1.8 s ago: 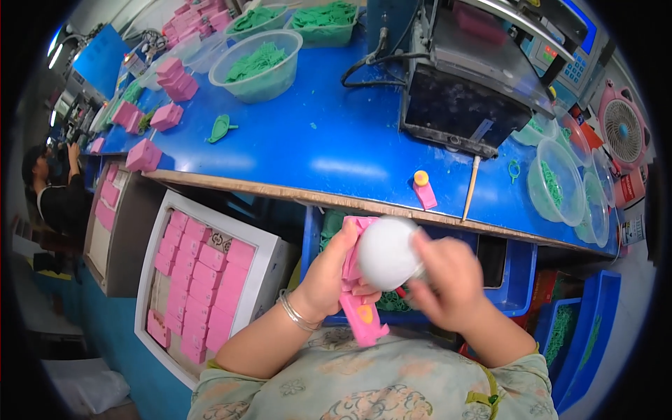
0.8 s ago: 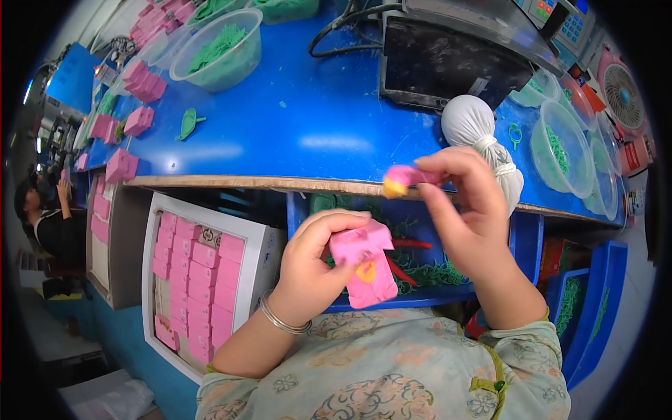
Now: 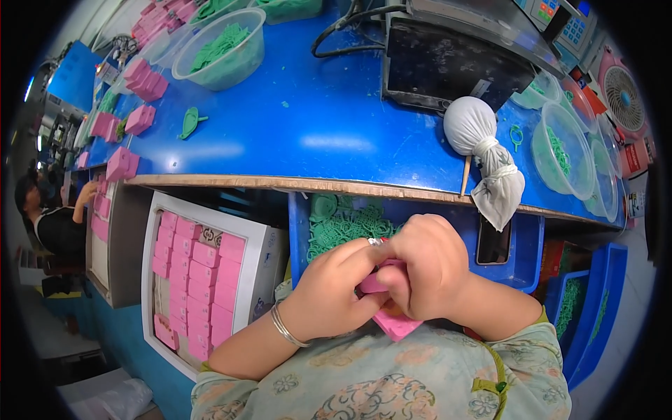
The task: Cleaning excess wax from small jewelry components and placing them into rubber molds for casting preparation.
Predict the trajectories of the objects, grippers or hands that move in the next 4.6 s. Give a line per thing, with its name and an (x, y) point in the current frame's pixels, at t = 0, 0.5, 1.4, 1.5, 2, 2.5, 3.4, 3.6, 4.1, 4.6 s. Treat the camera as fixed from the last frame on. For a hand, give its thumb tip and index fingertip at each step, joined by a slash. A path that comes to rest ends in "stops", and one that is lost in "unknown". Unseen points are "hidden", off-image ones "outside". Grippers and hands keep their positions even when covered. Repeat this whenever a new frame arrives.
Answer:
pink rubber mold: (386, 299) (382, 277) (371, 289) (371, 285) (375, 274) (373, 276) (379, 250) (379, 253) (388, 245) (398, 224)
left hand: (383, 291)/(390, 258) (387, 287)/(373, 260) (379, 271)/(368, 244) (379, 267)/(370, 244) (366, 252)/(369, 234) (362, 247)/(368, 235) (376, 267)/(375, 216) (384, 278)/(378, 224) (385, 277)/(391, 212) (403, 253)/(386, 187)
right hand: (373, 268)/(385, 245) (379, 267)/(390, 236) (371, 293)/(367, 272) (370, 297)/(367, 278) (370, 289)/(374, 272) (369, 295)/(371, 272) (393, 264)/(397, 239) (392, 267)/(402, 238) (395, 269)/(397, 221) (402, 243)/(435, 208)

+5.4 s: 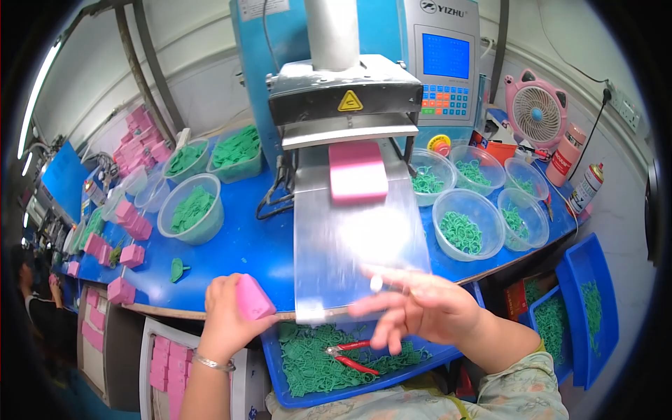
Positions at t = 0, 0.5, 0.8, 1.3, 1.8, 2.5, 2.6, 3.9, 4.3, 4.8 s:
pink rubber mold: (253, 298) (268, 286) (280, 311) (328, 339) (339, 249) (339, 139) (341, 138) hidden hidden hidden
pink rubber mold: (357, 171) (292, 283) (240, 272) (240, 272) (240, 272) (262, 285) (263, 286) outside stops
clear plastic tray: (359, 236) (313, 347) (312, 344) (357, 335) (332, 312) (336, 172) (337, 170) hidden hidden hidden
left hand: (267, 319)/(237, 269) (293, 317)/(262, 259) (301, 333)/(261, 297) (333, 366)/(327, 358) (260, 291)/(226, 264) (269, 310)/(240, 269) (270, 311)/(239, 268) outside (204, 383)/(190, 376) (214, 377)/(196, 363)
right hand: (412, 280)/(369, 269) (348, 376)/(316, 350) (348, 383)/(316, 356) (359, 377)/(340, 372) (415, 351)/(362, 321) (408, 169)/(378, 184) (409, 166)/(382, 189) unknown

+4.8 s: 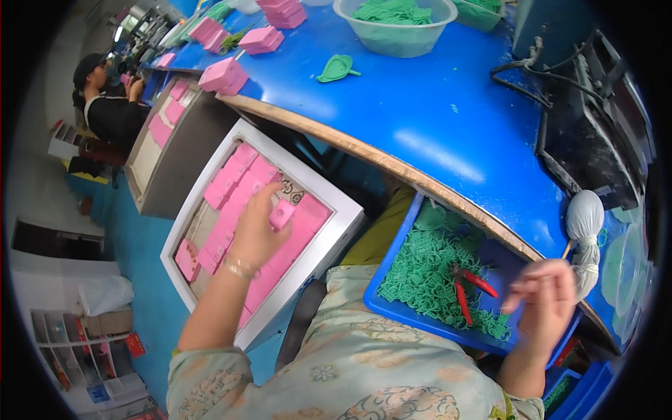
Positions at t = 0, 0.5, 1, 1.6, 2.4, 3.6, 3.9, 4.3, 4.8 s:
small pink rubber mold: (281, 214) (468, 312) (469, 308) (471, 294) (494, 277) (447, 292) (440, 300) (448, 295) (446, 291)
pink mold insert with yellow tip: hidden hidden hidden (487, 299) (549, 219) stops
green wax ring: hidden hidden hidden hidden hidden (448, 273) (439, 268) (458, 286) (455, 287)
left hand: (293, 224)/(281, 197) (457, 378)/(493, 309) (476, 322)/(472, 291) (471, 284)/(480, 235) (455, 319)/(498, 260) (422, 204)/(460, 285) (440, 221)/(475, 277) (429, 218)/(467, 257) (427, 217)/(466, 249)
right hand: (540, 275)/(532, 276) (429, 326)/(459, 278) (478, 309)/(464, 317) (523, 285)/(496, 309) (486, 287)/(497, 265) (475, 322)/(492, 306) (479, 291)/(485, 255) (471, 289)/(469, 272) (470, 288)/(470, 280)

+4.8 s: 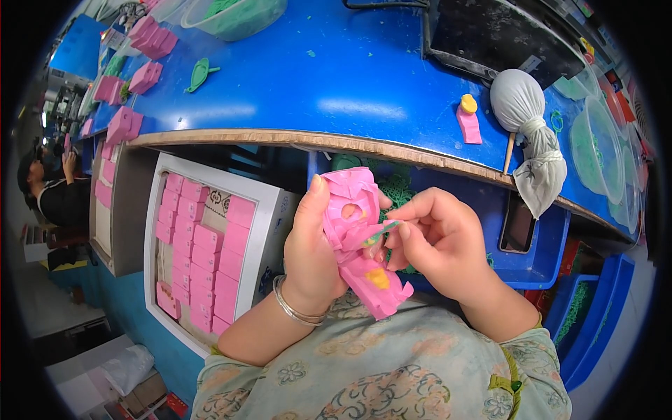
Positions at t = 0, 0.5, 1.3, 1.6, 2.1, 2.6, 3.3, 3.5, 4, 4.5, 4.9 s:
small pink rubber mold: (360, 244) (365, 241) (377, 223) (377, 219) (378, 246) (373, 245) (360, 238) (363, 239) (367, 236) (369, 235) (344, 228)
green wax ring: (376, 235) (373, 231) hidden hidden hidden (389, 239) (437, 216) (432, 218) (432, 218) (435, 208) hidden
left hand: (310, 174)/(375, 190) (311, 174)/(375, 199) (401, 249)/(379, 197) (386, 230)/(380, 192) (368, 206)/(384, 181) (349, 196)/(378, 176) (332, 201)/(366, 187) (340, 203)/(368, 192) (351, 204)/(372, 193) (356, 204)/(374, 195) (298, 181)/(352, 179)
right hand: (397, 231)/(392, 222) (407, 220)/(405, 217) (388, 267)/(397, 256) (390, 263)/(392, 252) (389, 251)/(388, 239) (393, 238)/(395, 237) (445, 207)/(430, 210) (444, 207)/(427, 210) (440, 203)/(426, 209) (443, 200)/(431, 202) (420, 243)/(425, 221)

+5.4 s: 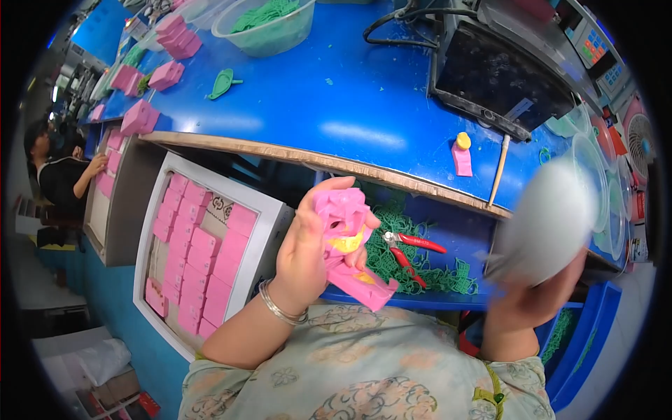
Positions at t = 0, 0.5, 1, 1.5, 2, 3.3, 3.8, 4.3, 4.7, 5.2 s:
white cloth powder bag: (546, 220) (438, 234) (508, 144) (514, 152) stops
small pink rubber mold: (348, 247) (358, 246) (368, 251) (375, 253) (392, 283) (387, 286) (373, 289) (400, 271) (400, 286) (399, 298)
pink mold insert with yellow tip: (462, 155) (462, 155) (462, 155) (437, 166) (405, 240) (409, 233) (383, 272) (398, 256) (395, 264) (400, 272)
left hand: (299, 209)/(351, 185) (326, 197)/(367, 193) (331, 206)/(390, 207) (390, 277)/(394, 224) (398, 255)/(407, 214) (377, 236)/(391, 209) (361, 209)/(392, 234) (418, 289)/(414, 237) (392, 286)/(405, 235) (408, 297)/(408, 256)
right hand: (510, 245)/(540, 203) (440, 273)/(451, 226) (511, 179)/(530, 138) (451, 173)/(457, 159) (415, 234)/(414, 228) (422, 236)/(428, 228) (382, 310)/(392, 262) (414, 235)/(431, 244) (403, 262)/(429, 254) (399, 244)/(420, 249)

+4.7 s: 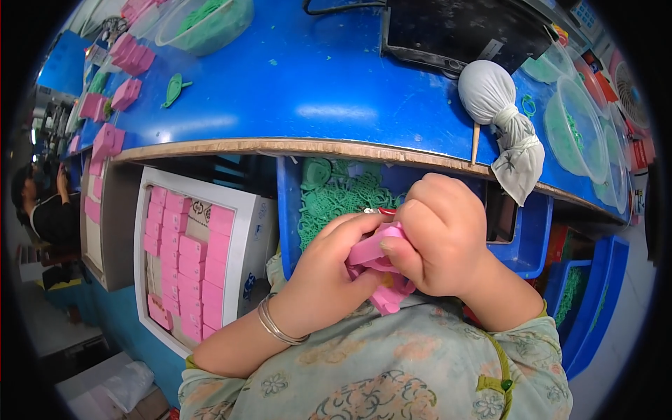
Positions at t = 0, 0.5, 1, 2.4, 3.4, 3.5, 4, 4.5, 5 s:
small pink rubber mold: (382, 271) (382, 285) (374, 283) (359, 263) (369, 257) (369, 257) (370, 257) (362, 249) (356, 225)
left hand: (377, 270)/(382, 213) (394, 281)/(388, 235) (388, 270)/(387, 239) (361, 222)/(358, 214) (366, 254)/(370, 222) (366, 254)/(370, 222) (367, 250)/(369, 224) (357, 230)/(357, 217) (337, 215)/(355, 185)
right hand: (380, 244)/(409, 232) (371, 226)/(398, 227) (360, 237)/(395, 226) (354, 277)/(358, 241) (374, 242)/(372, 220) (373, 241)/(371, 219) (372, 242)/(372, 209) (365, 263)/(350, 217) (374, 261)/(381, 210)

